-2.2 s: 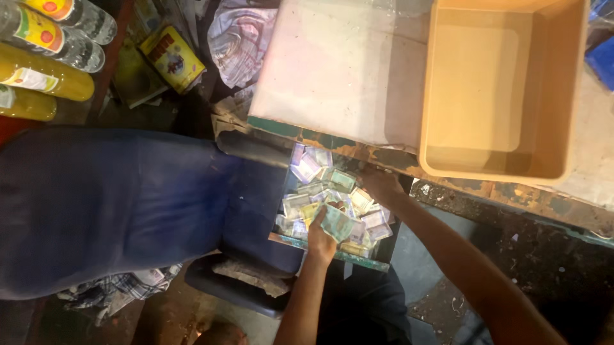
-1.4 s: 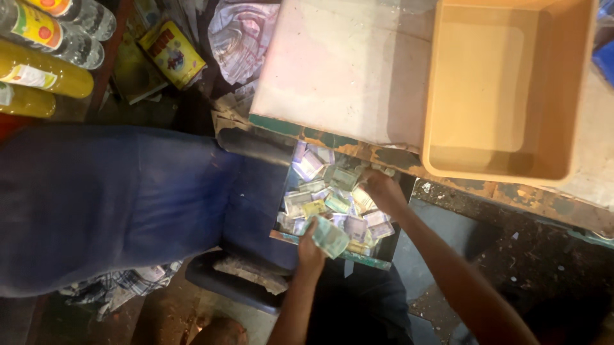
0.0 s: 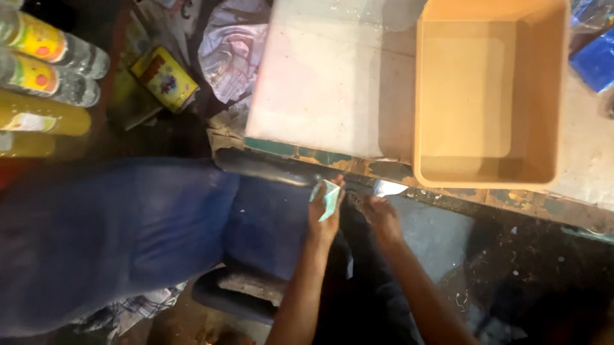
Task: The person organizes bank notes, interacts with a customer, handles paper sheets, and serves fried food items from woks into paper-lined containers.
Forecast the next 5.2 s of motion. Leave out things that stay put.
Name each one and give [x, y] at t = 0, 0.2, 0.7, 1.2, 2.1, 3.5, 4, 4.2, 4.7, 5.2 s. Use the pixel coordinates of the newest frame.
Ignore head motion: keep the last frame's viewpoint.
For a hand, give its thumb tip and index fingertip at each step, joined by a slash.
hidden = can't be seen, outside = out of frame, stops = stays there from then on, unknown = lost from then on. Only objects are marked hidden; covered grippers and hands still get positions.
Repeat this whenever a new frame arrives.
teal banknote: [328, 199] [363, 218] [445, 241] outside outside outside outside outside outside hidden
left hand: [322, 186]/[330, 182] [359, 206]/[371, 201] [442, 233]/[443, 218] outside outside outside outside outside outside outside
right hand: [380, 199]/[374, 196] [378, 206]/[365, 202] [467, 244]/[458, 235] outside outside outside outside outside outside outside

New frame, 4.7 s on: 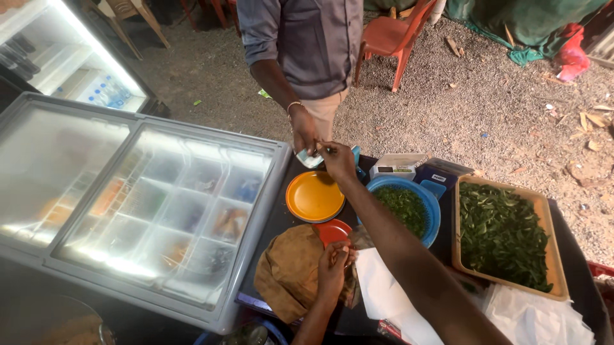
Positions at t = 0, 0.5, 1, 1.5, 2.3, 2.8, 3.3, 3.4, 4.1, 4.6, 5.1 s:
white paper sheet: hidden [422, 309] [446, 312] [461, 310] outside outside outside outside outside hidden hidden
white paper sheet: hidden hidden hidden hidden hidden [453, 318] [460, 317] [463, 294] [472, 299] [539, 330] hidden
white paper sheet: hidden hidden hidden hidden hidden hidden hidden hidden hidden [493, 301] [545, 344]
white paper sheet: [380, 283] [384, 276] [372, 270] [362, 270] stops
left hand: [345, 248]/[348, 244] [389, 273]/[383, 259] [416, 287]/[410, 271] [438, 284]/[429, 281] [512, 307]/[504, 304] outside/[504, 307] [450, 320]/[446, 315] [452, 307]/[454, 301] [451, 300]/[439, 297] [476, 296]/[469, 285] [511, 322]/[498, 304]
right hand: [318, 149]/[319, 144] [406, 246]/[407, 237] [452, 284]/[452, 283] [487, 317]/[495, 309] outside/[556, 336] outside [491, 330]/[494, 314] [491, 325]/[499, 305] [512, 310]/[515, 297] [573, 339]/[594, 330] outside/[566, 332]

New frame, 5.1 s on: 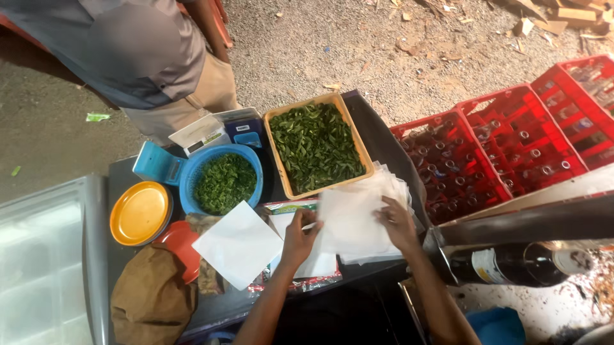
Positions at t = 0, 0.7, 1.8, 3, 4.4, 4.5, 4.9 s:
white paper sheet: [353, 222] [361, 211] hidden hidden hidden hidden hidden
white paper sheet: [312, 257] [304, 228] [316, 225] [328, 217] [363, 216] [363, 216] hidden
large folded white paper sheet: hidden hidden hidden hidden [289, 243] [289, 241] [310, 228]
left hand: [323, 222]/[314, 212] [302, 254]/[295, 254] [295, 233]/[297, 226] [314, 217]/[314, 205] [279, 226]/[277, 220] [272, 224]/[270, 216] [277, 235]/[275, 227]
right hand: [377, 214]/[380, 197] [335, 223]/[336, 211] [343, 211]/[352, 191] [370, 215]/[378, 197] [315, 236]/[313, 216] [317, 228]/[316, 214] [347, 206]/[346, 199]

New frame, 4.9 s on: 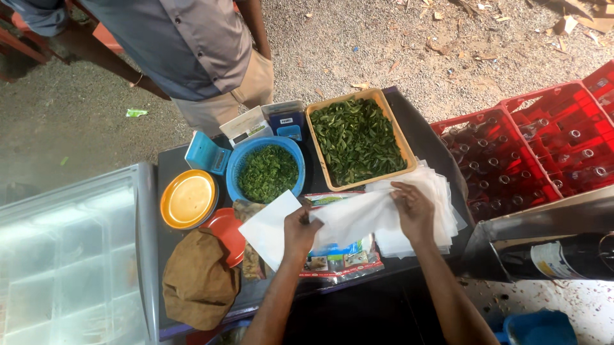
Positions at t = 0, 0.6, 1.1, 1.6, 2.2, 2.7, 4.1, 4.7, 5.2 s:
large folded white paper sheet: [357, 217] [371, 236] [349, 202] [337, 205] [314, 233] [373, 196] [324, 239] [400, 212] [406, 216]
white paper sheet: [270, 228] [270, 228] [270, 228] [270, 228] [270, 228] [270, 228] [270, 228] [286, 227] [285, 232]
left hand: [323, 222]/[322, 214] [308, 200]/[316, 200] [287, 203]/[269, 185] [279, 210]/[278, 204] [320, 224]/[314, 203] [278, 202]/[279, 195] [316, 209]/[330, 207] [268, 226]/[240, 219] [264, 226]/[258, 228]
right hand: [394, 196]/[393, 189] [412, 216]/[404, 196] [414, 212]/[417, 192] [390, 205]/[393, 188] [327, 217]/[324, 210] [368, 178]/[364, 188] [352, 220]/[361, 184] [412, 211]/[427, 193] [302, 219]/[305, 205]

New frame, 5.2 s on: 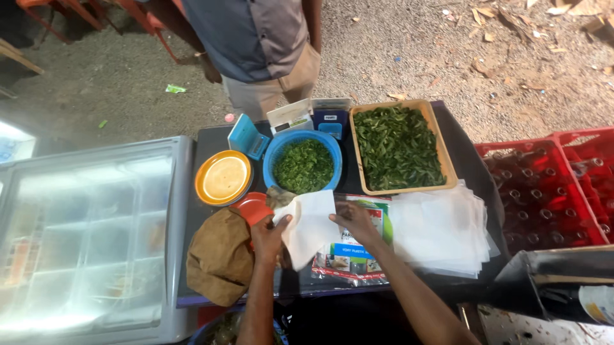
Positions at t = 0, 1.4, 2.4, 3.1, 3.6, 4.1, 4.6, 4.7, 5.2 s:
white paper sheet: [307, 226] [297, 231] [297, 231] [297, 231] [297, 231] [315, 226] [318, 221] [326, 222] [364, 213]
white paper sheet: hidden [356, 224] [383, 224] [431, 228] hidden hidden hidden hidden hidden
white paper sheet: hidden hidden hidden [384, 230] [442, 232] stops
left hand: [289, 216]/[283, 217] [329, 223]/[327, 222] [350, 220]/[352, 211] [369, 211]/[363, 197] [398, 222]/[385, 209] [317, 221]/[296, 204] [304, 228]/[297, 219] [303, 226]/[300, 224] [336, 212]/[330, 207]
right hand: [328, 216]/[332, 203] [385, 213]/[385, 201] [407, 214]/[413, 196] [442, 218]/[462, 202] [449, 228]/[467, 208] [416, 215]/[425, 200] [335, 230]/[336, 215] [342, 225]/[344, 211] [408, 198]/[414, 186]

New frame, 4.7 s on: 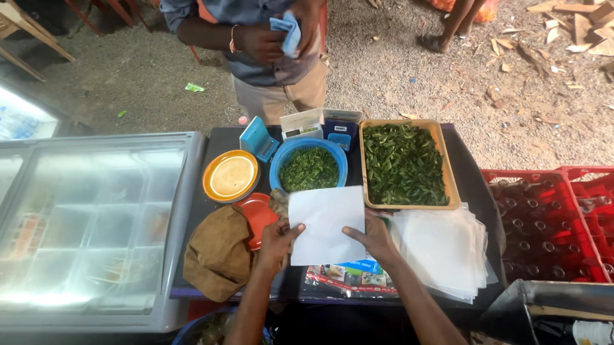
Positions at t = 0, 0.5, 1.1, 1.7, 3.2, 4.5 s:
white paper sheet: [327, 225] [366, 220] [412, 235] [446, 240] stops
thin bunch of white paper sheets: hidden hidden hidden hidden [362, 264] [368, 228]
left hand: [305, 225]/[302, 222] [339, 214]/[333, 209] [395, 224]/[394, 215] [423, 263]/[409, 226] [347, 244]/[351, 240] [354, 219]/[349, 208]
right hand: [344, 228]/[346, 215] [412, 210]/[419, 199] [441, 243]/[454, 224] [465, 240]/[495, 233] [399, 251]/[400, 246] [399, 229]/[408, 217]

